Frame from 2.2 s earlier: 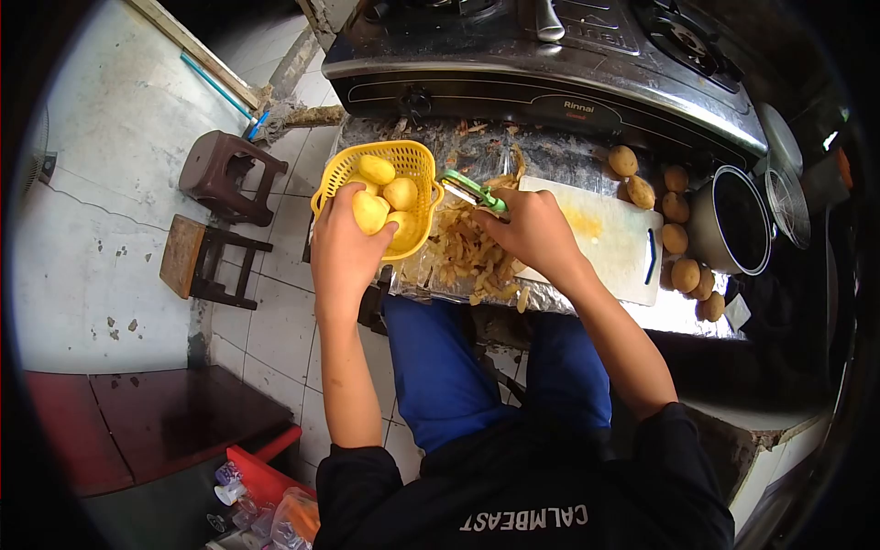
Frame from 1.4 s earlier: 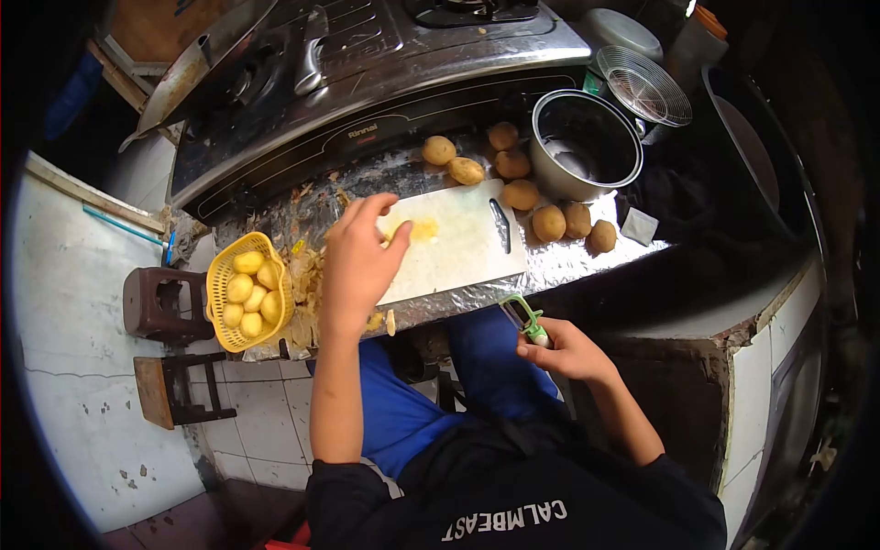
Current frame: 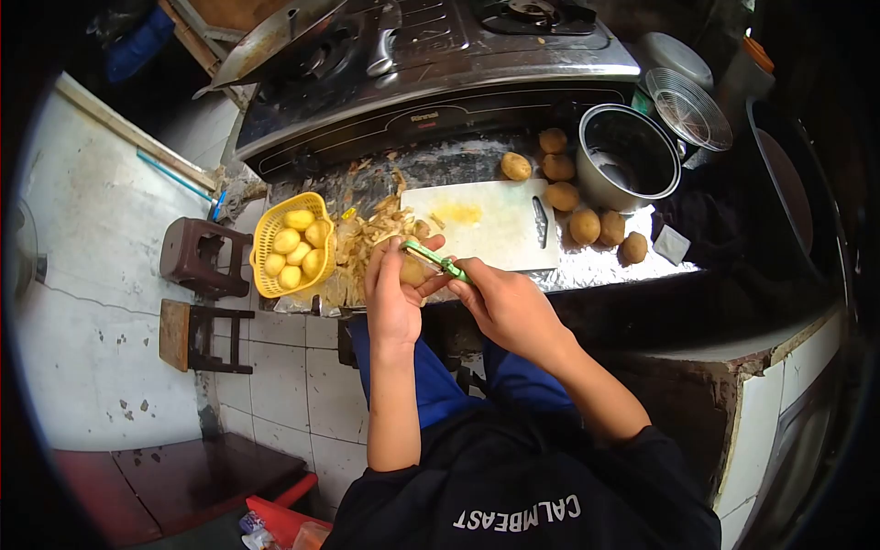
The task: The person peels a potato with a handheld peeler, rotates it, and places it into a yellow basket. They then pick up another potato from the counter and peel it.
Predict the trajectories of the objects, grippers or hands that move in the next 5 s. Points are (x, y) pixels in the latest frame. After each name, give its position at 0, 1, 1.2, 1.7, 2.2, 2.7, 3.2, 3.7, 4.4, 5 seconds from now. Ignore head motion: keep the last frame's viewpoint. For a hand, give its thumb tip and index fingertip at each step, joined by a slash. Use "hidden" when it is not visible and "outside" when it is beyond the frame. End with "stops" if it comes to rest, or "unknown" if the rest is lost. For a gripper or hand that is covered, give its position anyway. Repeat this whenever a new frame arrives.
green handheld peeler: (436, 260) (327, 327) (317, 316) (316, 289) (315, 265) (329, 229) (337, 221) (321, 279) (309, 272) (321, 248)
oval potato: (411, 269) (327, 323) (321, 317) (320, 310) (326, 299) (330, 268) (319, 269) (318, 270) (305, 282) (320, 275)
left hand: (387, 241)/(414, 232) (290, 319)/(326, 297) (287, 312)/(317, 291) (280, 307)/(309, 281) (292, 290)/(323, 284) (295, 264)/(327, 245) (287, 267)/(321, 249) (283, 275)/(312, 252) (271, 284)/(298, 262) (284, 268)/(317, 250)
right hand: (455, 288)/(464, 275) (348, 349)/(369, 337) (338, 333)/(358, 323) (334, 308)/(355, 302) (334, 280)/(352, 275) (326, 256)/(343, 248) (345, 243)/(366, 238) (329, 289)/(366, 282) (318, 284)/(355, 279) (329, 263)/(365, 263)

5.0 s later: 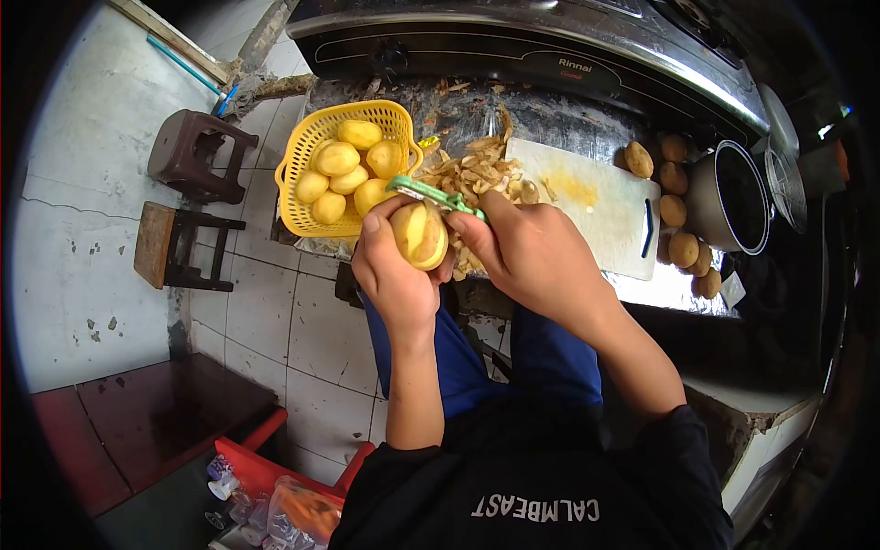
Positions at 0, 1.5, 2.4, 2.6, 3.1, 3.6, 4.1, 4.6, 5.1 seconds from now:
green handheld peeler: (435, 197) (437, 192) (501, 126) (493, 138) (439, 202) (436, 241) (436, 228) (443, 217) (465, 173)
oval potato: (419, 235) (428, 231) (411, 223) (414, 224) (425, 227) (429, 234) (423, 249) (452, 263) (456, 228)
left hand: (363, 213)/(415, 193) (372, 218)/(421, 198) (361, 203)/(410, 190) (363, 206)/(411, 194) (382, 202)/(428, 187) (386, 216)/(436, 208) (383, 220)/(427, 216) (398, 220)/(466, 200) (415, 195)/(441, 148)
right hand: (451, 225)/(495, 235) (455, 226)/(493, 233) (476, 171)/(505, 167) (467, 192)/(496, 174) (447, 265)/(461, 214) (474, 271)/(487, 238) (474, 266)/(504, 253) (484, 255)/(508, 245) (491, 205)/(506, 208)

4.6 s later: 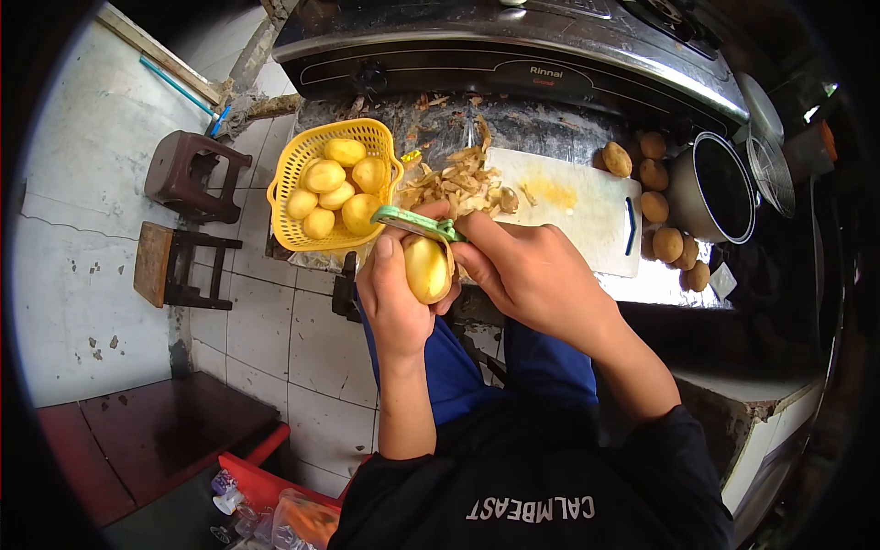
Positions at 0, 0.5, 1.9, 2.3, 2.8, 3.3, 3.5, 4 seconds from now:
green handheld peeler: (417, 224) (438, 183) (415, 243) (411, 221) (401, 205) (431, 173) (459, 149) (434, 185)
oval potato: (428, 267) (432, 235) (396, 232) (412, 241) (420, 253) (429, 243) (407, 239) (390, 234)
left hand: (375, 229)/(439, 208) (391, 206)/(416, 161) (335, 216)/(403, 208) (357, 218)/(404, 216) (370, 223)/(419, 222) (395, 216)/(422, 200) (366, 213)/(414, 210) (349, 216)/(389, 206)
right hand: (455, 257)/(479, 247) (463, 211)/(479, 214) (447, 265)/(481, 258) (442, 246)/(475, 245) (434, 223)/(463, 227) (424, 219)/(440, 213) (449, 197)/(455, 192) (418, 244)/(429, 210)

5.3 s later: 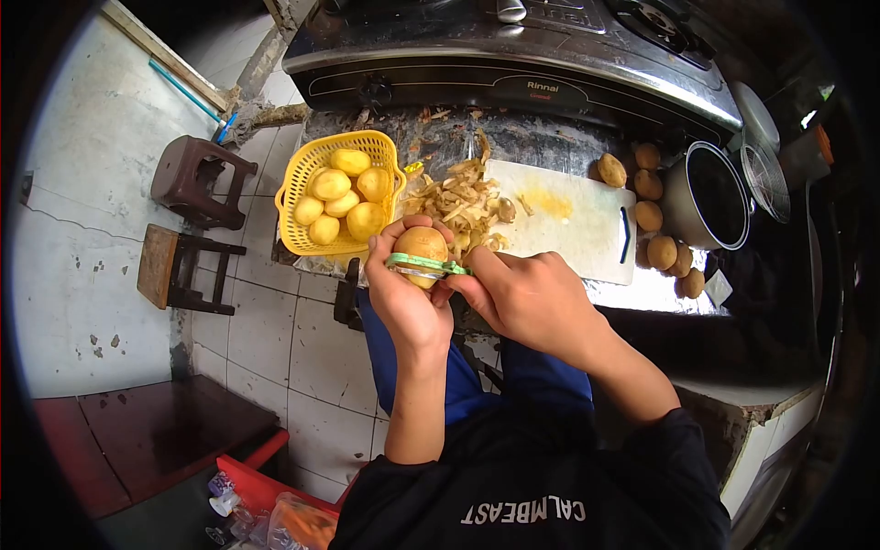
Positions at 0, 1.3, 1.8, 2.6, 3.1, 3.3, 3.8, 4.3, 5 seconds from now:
green handheld peeler: (426, 267) (409, 241) (412, 230) (431, 178) (408, 242) (408, 240) (392, 260) (395, 241) (409, 211)
oval potato: (419, 254) (407, 280) (404, 266) (412, 229) (393, 230) (396, 236) (383, 236) (391, 255) (407, 259)
left hand: (368, 237)/(419, 219) (353, 264)/(398, 238) (352, 243)/(396, 221) (369, 205)/(402, 174) (341, 216)/(377, 199) (346, 220)/(384, 204) (323, 230)/(359, 203) (334, 239)/(364, 215) (350, 231)/(396, 225)
right hand: (457, 287)/(484, 273) (440, 268)/(474, 264) (443, 255)/(476, 252) (429, 218)/(441, 215) (433, 261)/(462, 252) (430, 264)/(466, 258) (423, 281)/(455, 272) (423, 271)/(462, 267) (436, 240)/(464, 240)

